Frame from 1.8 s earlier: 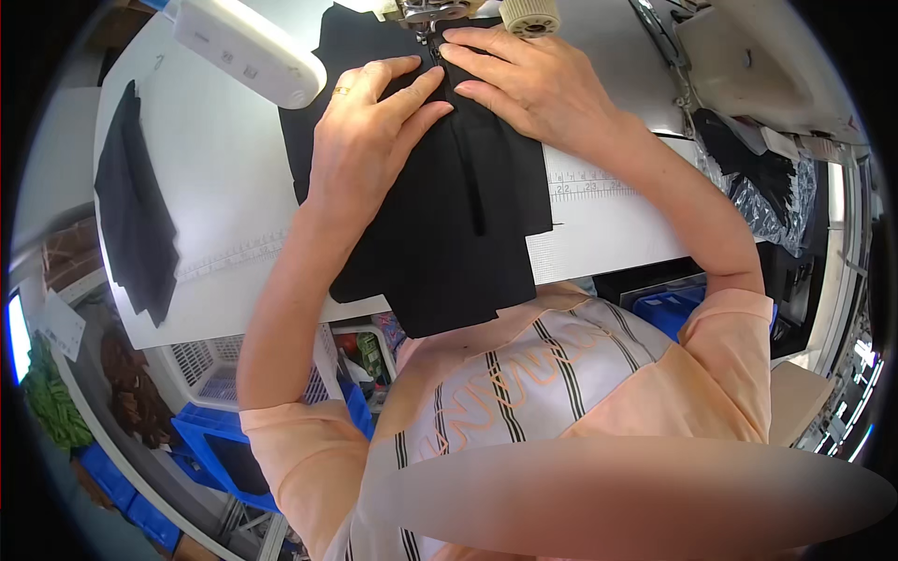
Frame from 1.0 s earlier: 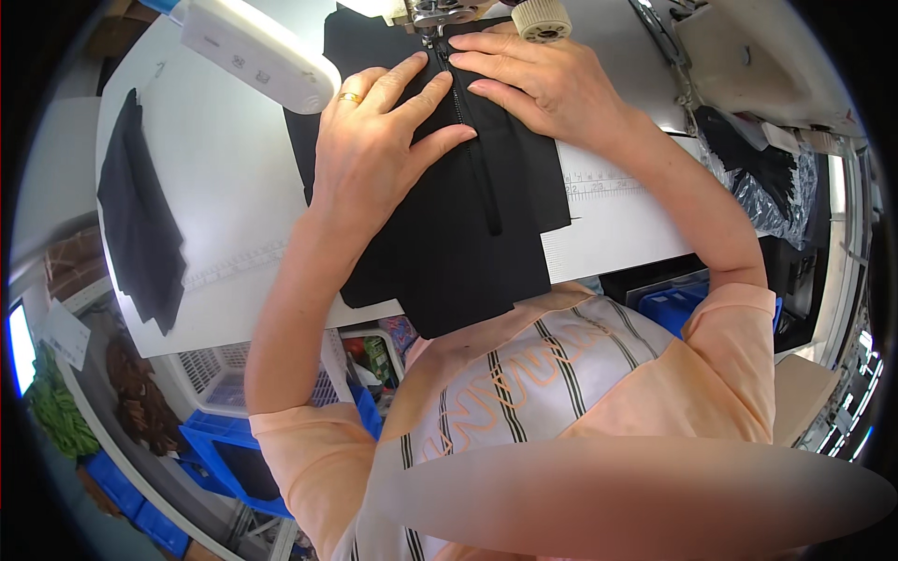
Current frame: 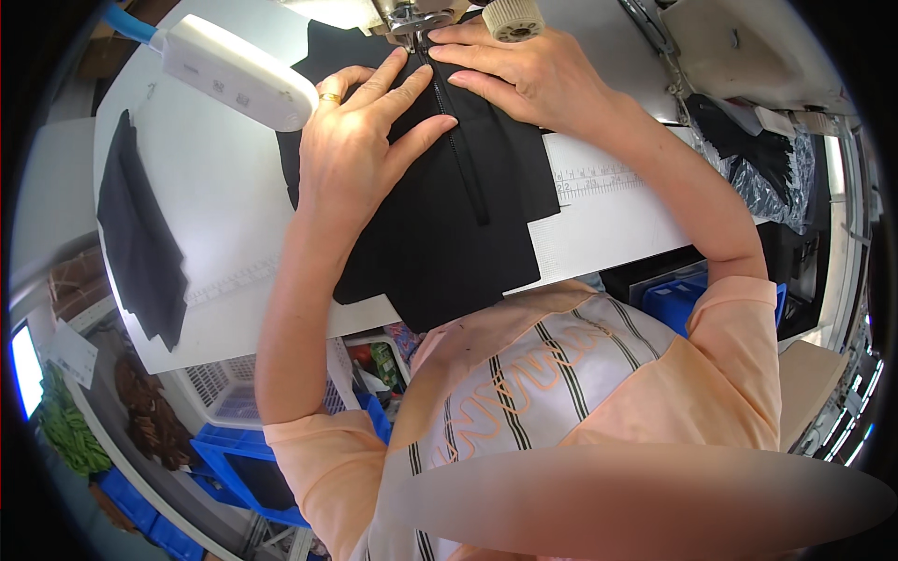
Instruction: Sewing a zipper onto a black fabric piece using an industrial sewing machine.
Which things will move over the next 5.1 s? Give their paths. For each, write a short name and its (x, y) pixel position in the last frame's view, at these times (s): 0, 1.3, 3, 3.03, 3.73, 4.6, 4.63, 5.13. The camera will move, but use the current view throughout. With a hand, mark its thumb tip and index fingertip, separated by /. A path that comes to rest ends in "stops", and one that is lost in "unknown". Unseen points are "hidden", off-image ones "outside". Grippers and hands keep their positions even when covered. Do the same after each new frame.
black fabric piece with zipper: (432, 180) (428, 176) (424, 166) (425, 168) (415, 164) (455, 174) (454, 174) (466, 160)
left hand: (443, 121)/(419, 73) (443, 118)/(419, 71) (421, 95)/(404, 69) (423, 98)/(406, 68) (396, 217)/(415, 177) (404, 189)/(420, 152) (405, 186)/(420, 149) (407, 150)/(418, 111)
right hand: (458, 78)/(436, 53) (483, 65)/(443, 42) (453, 23)/(464, 45) (459, 23)/(471, 48) (545, 256)/(549, 237) (493, 199)/(472, 188) (495, 198)/(476, 190) (495, 216)/(477, 202)

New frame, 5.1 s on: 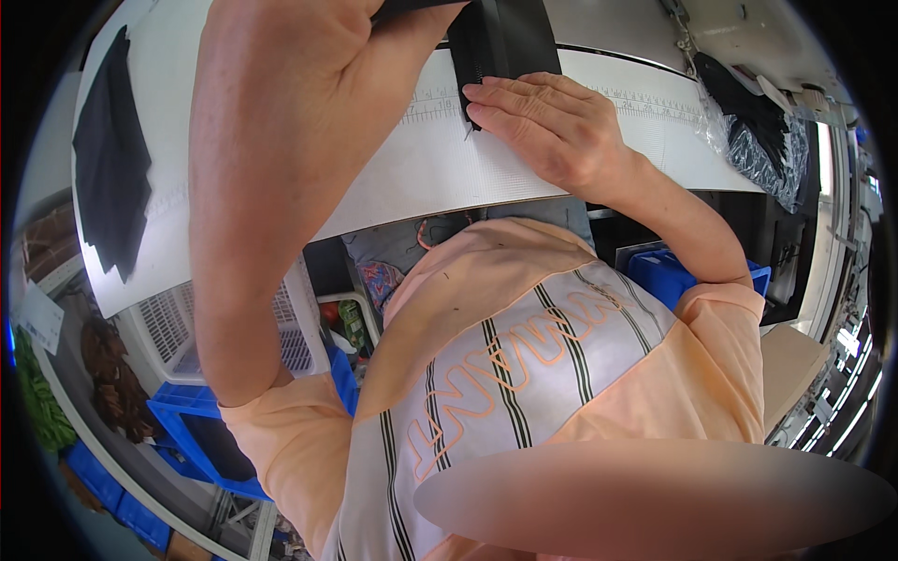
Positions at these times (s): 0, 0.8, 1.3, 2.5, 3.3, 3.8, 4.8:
black fabric piece with zipper: (491, 39) (420, 53) (420, 53) (415, 45) (432, 53) (427, 26) outside
left hand: outside (431, 177)/(452, 128) (439, 180)/(471, 126) (492, 193)/(476, 120) (453, 81)/(446, 34) (444, 47)/(442, 2) (441, 69)/(434, 18)
right hand: (502, 127)/(486, 108) (490, 211)/(496, 170) (488, 216)/(495, 177) (513, 137)/(485, 108) (510, 140)/(482, 105) (503, 107)/(475, 66) (489, 66)/(467, 29)

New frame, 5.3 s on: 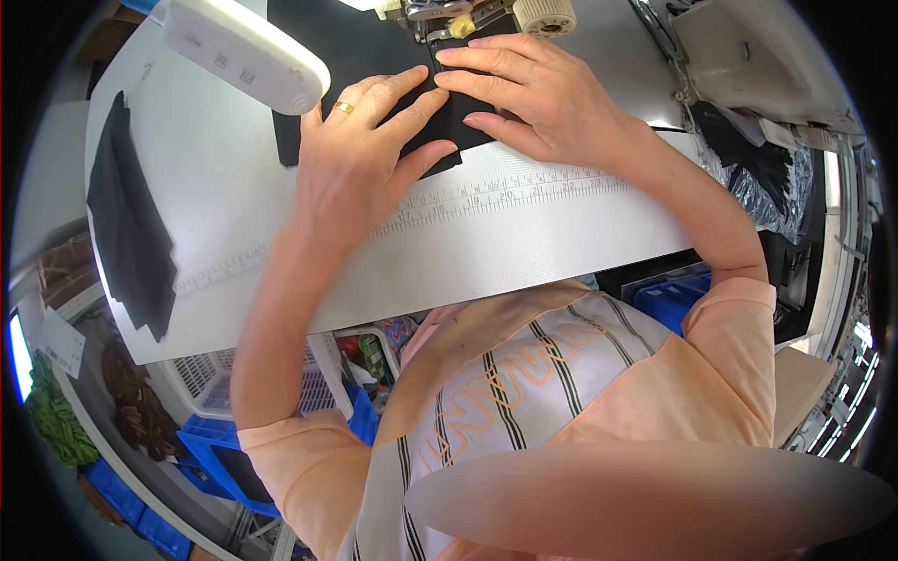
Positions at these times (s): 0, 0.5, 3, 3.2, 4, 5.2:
black fabric piece with zipper: (393, 49) (373, 24) (534, 50) (535, 51) (532, 77) (511, 52)
left hand: (439, 143)/(440, 92) (430, 95)/(426, 54) (392, 80)/(413, 62) (391, 79)/(411, 57) (429, 86)/(404, 120) (402, 105)/(423, 79)
right hand: (476, 118)/(458, 87) (495, 63)/(487, 62) unknown

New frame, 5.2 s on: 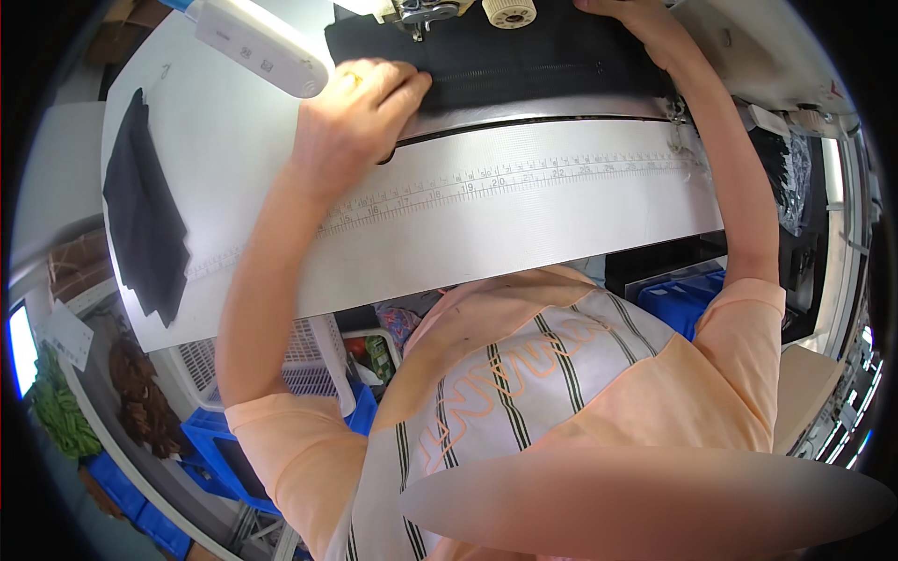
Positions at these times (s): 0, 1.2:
left hand: (403, 104)/(422, 78) (400, 73)/(425, 54)
right hand: (576, 4)/outside (471, 81)/(472, 9)

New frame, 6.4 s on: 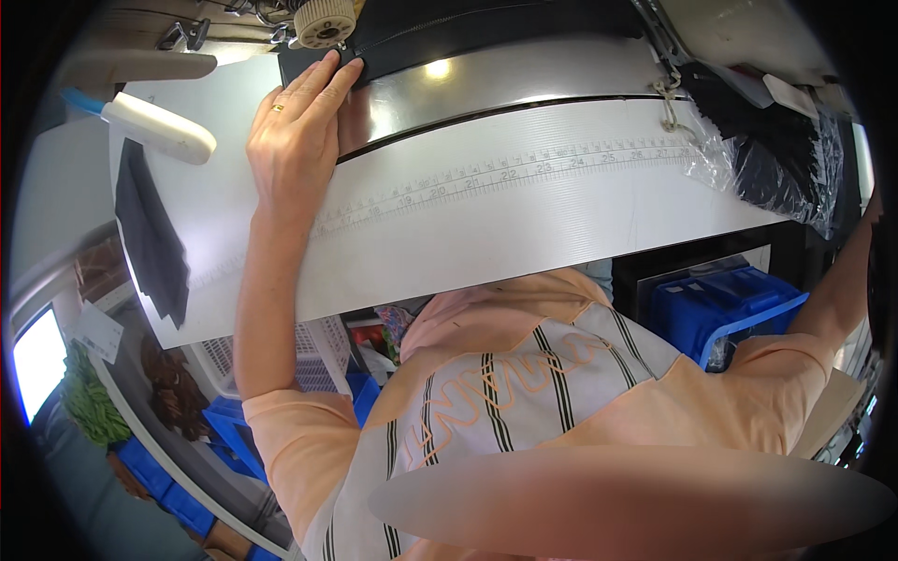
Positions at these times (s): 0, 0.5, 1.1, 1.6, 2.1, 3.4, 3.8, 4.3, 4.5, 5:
black fabric piece with zipper: (456, 21) (455, 21) (438, 28) (438, 26) (433, 27) (437, 26) (437, 22) (443, 18) (466, 30) (472, 160)
left hand: (334, 91)/(354, 63) (338, 88)/(358, 59) (365, 86)/(366, 63) (364, 98)/(364, 66) (360, 95)/(364, 66) (361, 94)/(365, 68) (361, 79)/(360, 59) (359, 81)/(362, 54) (329, 74)/(341, 46) (386, 113)/(364, 66)

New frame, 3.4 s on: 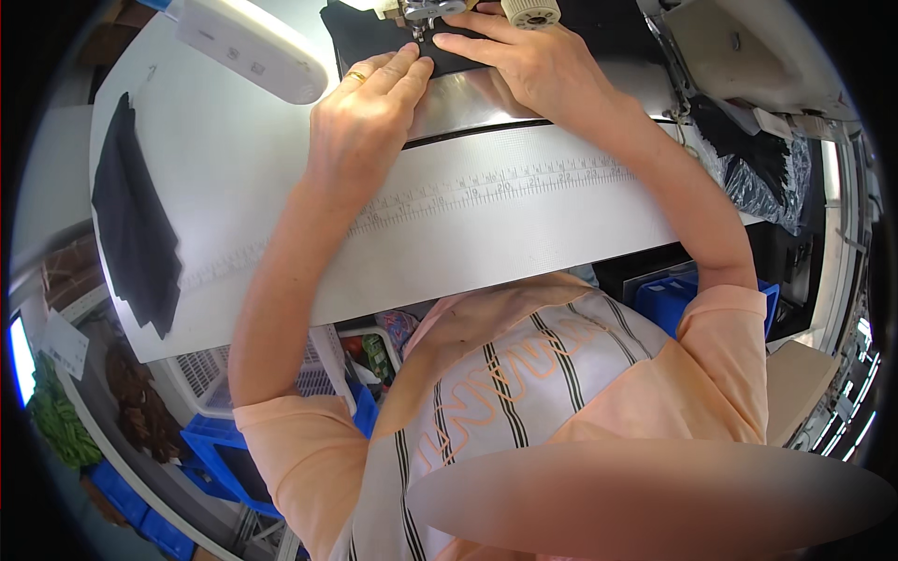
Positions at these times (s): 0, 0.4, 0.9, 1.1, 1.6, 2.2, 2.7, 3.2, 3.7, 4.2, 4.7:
black fabric piece with zipper: (498, 35) (496, 31) (498, 28) (528, 45) (520, 163) (516, 156) (508, 153) (504, 147) (519, 131) (529, 127) (508, 148)
left hand: (408, 87)/(422, 61) (410, 72)/(416, 51) (405, 74)/(416, 47) (379, 61)/(396, 36) (436, 109)/(421, 59) (448, 124)/(434, 67) (444, 118)/(427, 61) (439, 114)/(421, 56) (466, 250)/(485, 200) (484, 188)/(449, 187) (455, 260)/(482, 215)
right hand: (477, 69)/(452, 38) (480, 60)/(454, 29) (610, 44)/(580, 5) (650, 76)/(625, 48) (476, 89)/(462, 20) (472, 113)/(479, 22) (490, 69)/(462, 32) (487, 69)/(459, 27) (580, 225)/(574, 207) (544, 271)/(542, 212) (537, 164)/(513, 143)

